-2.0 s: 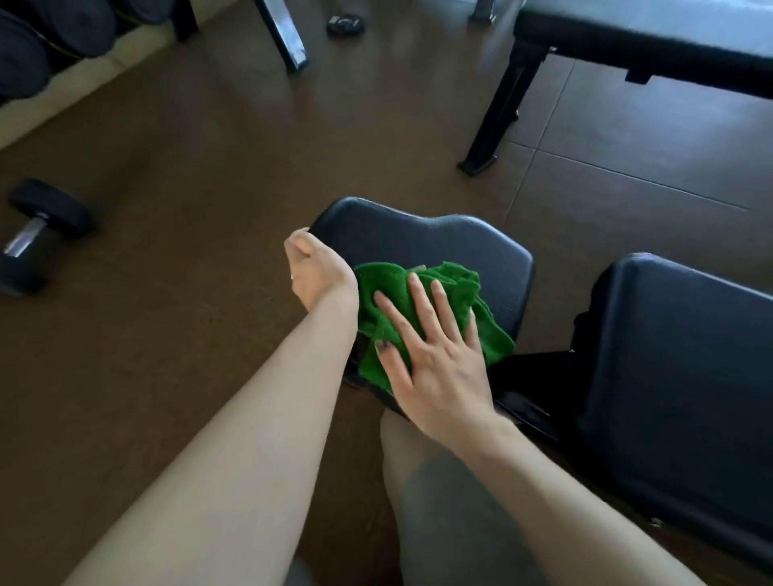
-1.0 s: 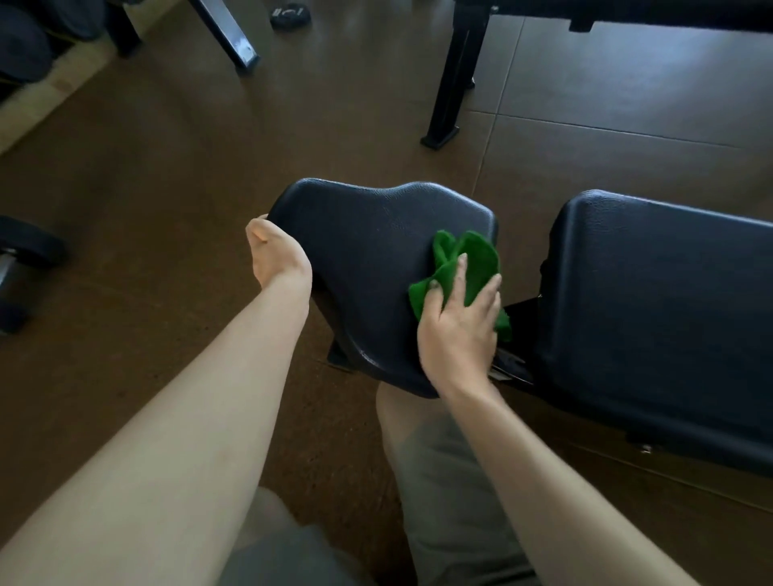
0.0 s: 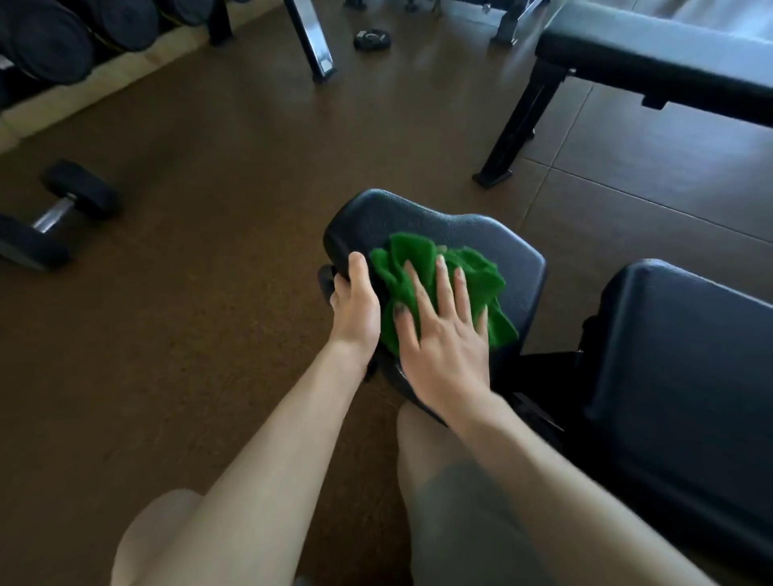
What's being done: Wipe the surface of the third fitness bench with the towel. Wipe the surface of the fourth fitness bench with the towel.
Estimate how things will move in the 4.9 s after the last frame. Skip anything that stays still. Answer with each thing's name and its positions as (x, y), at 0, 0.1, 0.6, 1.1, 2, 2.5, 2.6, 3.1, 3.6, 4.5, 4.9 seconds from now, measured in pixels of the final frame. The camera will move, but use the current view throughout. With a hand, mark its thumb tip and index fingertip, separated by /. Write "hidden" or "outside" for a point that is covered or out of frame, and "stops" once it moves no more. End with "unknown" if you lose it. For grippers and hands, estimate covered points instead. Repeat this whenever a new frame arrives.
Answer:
green towel: (440, 290) (442, 297) (462, 261) outside hidden outside outside outside outside outside outside
left hand: (358, 238)/(352, 261) (364, 252)/(343, 265) (366, 256)/(360, 277) outside unknown
right hand: (402, 304)/(411, 259) (398, 317)/(403, 269) (435, 265)/(444, 245) outside unknown

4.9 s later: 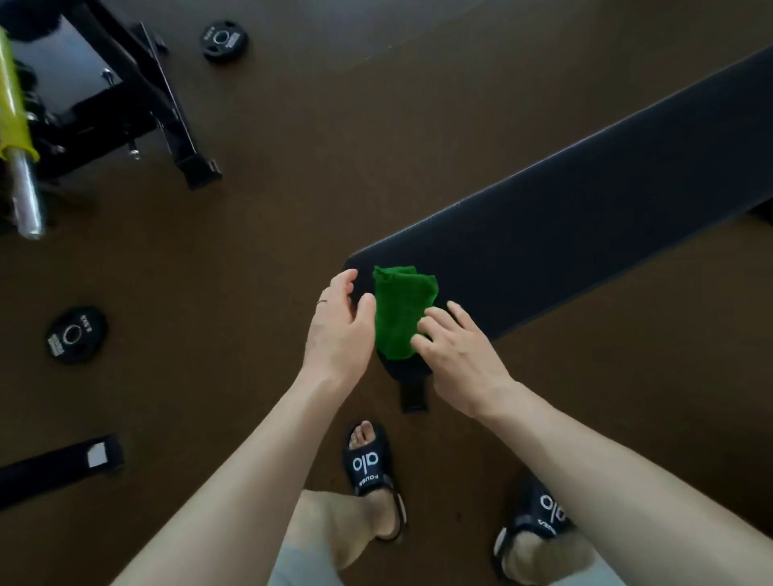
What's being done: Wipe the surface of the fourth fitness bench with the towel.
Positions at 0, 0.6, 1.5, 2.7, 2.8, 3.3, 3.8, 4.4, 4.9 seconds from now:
green towel: (402, 311) (405, 260) (378, 283) (399, 272) (433, 297) (440, 248) (458, 301) (445, 247) (475, 266)
left hand: (366, 291)/(354, 263) (404, 264)/(388, 236) (385, 289)/(358, 270) (411, 274)/(381, 255) (444, 307)/(418, 282) (448, 254)/(424, 231) (459, 305)/(442, 281) (448, 249)/(425, 225) (483, 273)/(465, 244)
right hand: (450, 364)/(426, 344) (450, 274)/(449, 248) (454, 273)/(449, 250) (454, 271)/(449, 250) (457, 272)/(449, 250) (499, 249)/(491, 228) stops

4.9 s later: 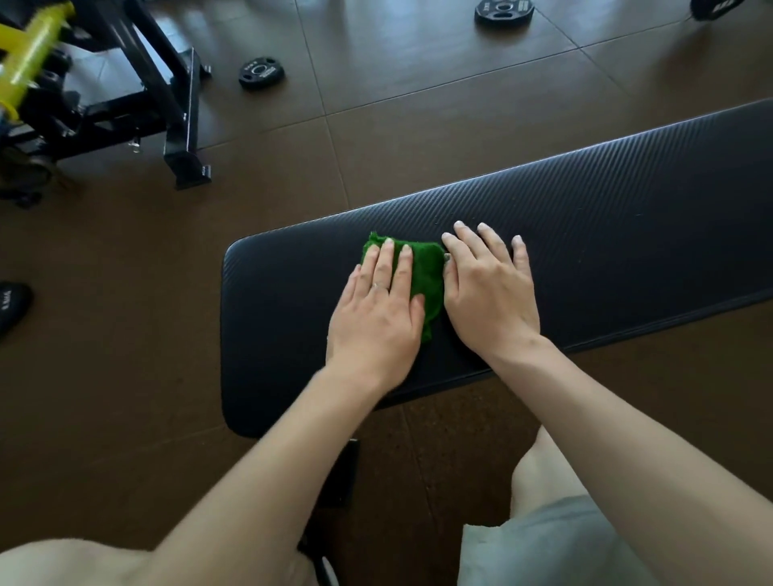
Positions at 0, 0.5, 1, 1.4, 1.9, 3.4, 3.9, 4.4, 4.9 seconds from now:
green towel: (406, 278) (436, 239) (470, 220) (464, 188) (443, 191) (494, 259) (559, 272) (635, 277) (688, 269)
left hand: (415, 288)/(398, 243) (445, 252)/(426, 210) (472, 224)/(460, 186) (463, 179)/(443, 184) (437, 191)/(423, 191) (507, 268)/(471, 231) (569, 292)/(543, 247) (629, 301)/(615, 254) (687, 300)/(668, 250)
right hand: (451, 257)/(450, 235) (514, 232)/(520, 203) (521, 230)/(525, 208) (525, 230)/(523, 208) (520, 225)/(524, 208) (585, 194)/(577, 182) (684, 213)/(672, 196) (759, 193)/(738, 185) (771, 185)/(728, 193)

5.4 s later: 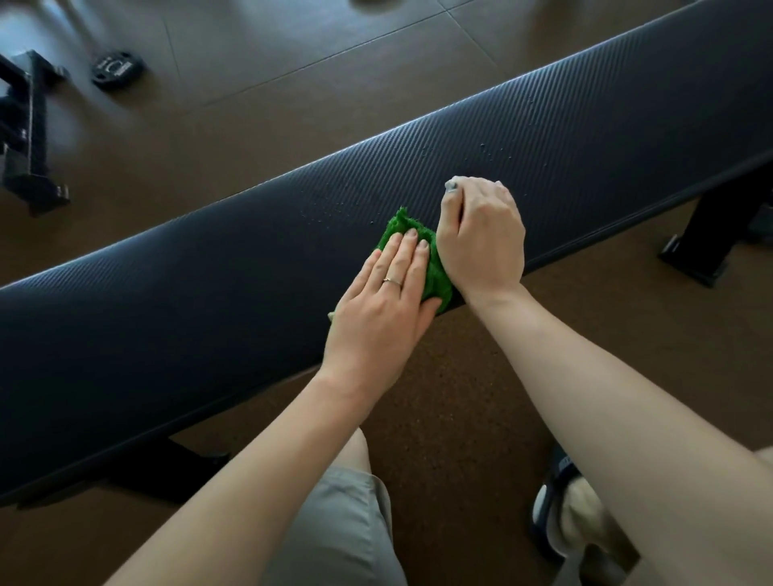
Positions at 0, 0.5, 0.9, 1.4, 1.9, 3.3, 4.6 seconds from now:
green towel: (409, 262) (396, 244) (382, 259) (357, 242) (357, 149) (448, 171) (523, 109)
left hand: (429, 293)/(411, 244) (402, 257)/(389, 211) (378, 270)/(377, 221) (361, 263)/(345, 212) (347, 150)/(332, 138) (461, 182)/(444, 141) (533, 111)/(512, 79)
right hand: (464, 185)/(453, 190) (455, 187)/(449, 189) (439, 195)/(443, 187) (437, 210)/(445, 185) (443, 204)/(443, 182) (528, 162)/(528, 146) (599, 116)/(583, 112)

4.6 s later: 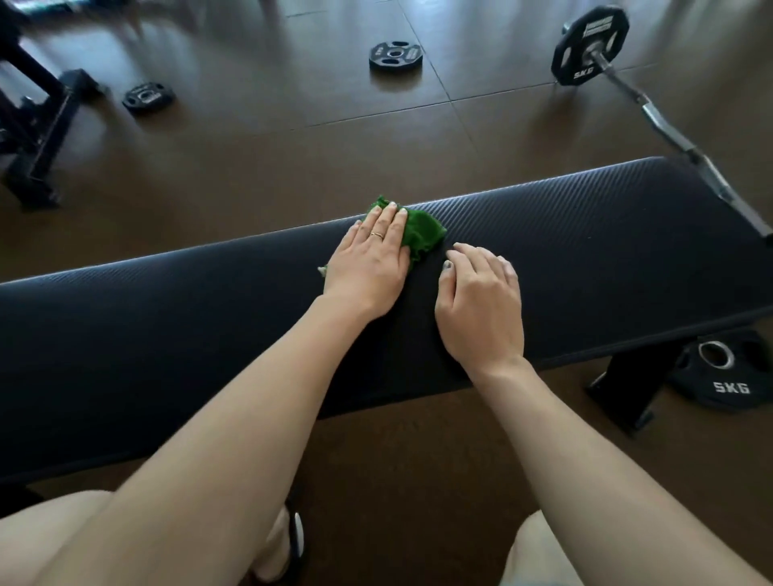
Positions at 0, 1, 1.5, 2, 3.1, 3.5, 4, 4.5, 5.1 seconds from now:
green towel: (401, 234) (395, 259) (396, 288) (437, 302) (502, 247) (473, 308) (501, 240) (501, 199) (516, 250)
left hand: (405, 240)/(397, 204) (387, 275)/(389, 234) (400, 308)/(392, 263) (449, 323)/(446, 274) (508, 261)/(513, 220) (472, 333)/(482, 289) (496, 255)/(508, 215) (493, 201)/(495, 171) (518, 265)/(530, 229)
right hand: (454, 264)/(454, 251) (508, 244)/(508, 232) (506, 248)/(510, 234) (505, 243)/(509, 236) (562, 259)/(567, 241) (570, 263)/(568, 247) (569, 265)/(571, 247) (574, 256)/(572, 243) (575, 255)/(574, 243)

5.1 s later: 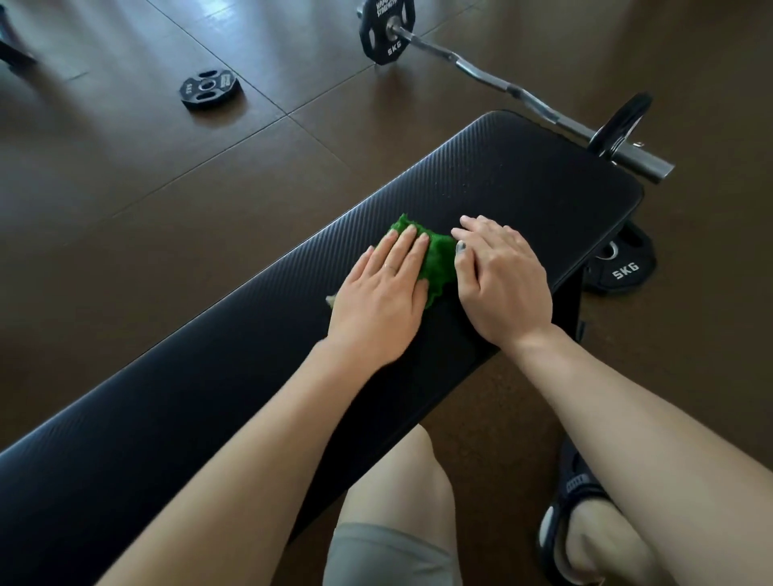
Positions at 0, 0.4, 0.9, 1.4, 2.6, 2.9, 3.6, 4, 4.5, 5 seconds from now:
green towel: (413, 260) (427, 330) (423, 336) (410, 350) (476, 278) (447, 220) (393, 217) (406, 220) (468, 154) (422, 198)
left hand: (422, 275)/(416, 233) (457, 353)/(457, 300) (322, 286)/(303, 248) (323, 287)/(302, 251) (370, 271)/(354, 261) (366, 272)/(351, 263) (360, 274)/(347, 262) stops
right hand: (466, 243)/(460, 227) (482, 249)/(469, 229) (386, 336)/(415, 279) (347, 379)/(377, 329) (444, 304)/(450, 249) (424, 226)/(420, 188) (359, 219)/(354, 184) (387, 244)/(372, 208) (451, 147)/(447, 121) (404, 201)/(390, 167)

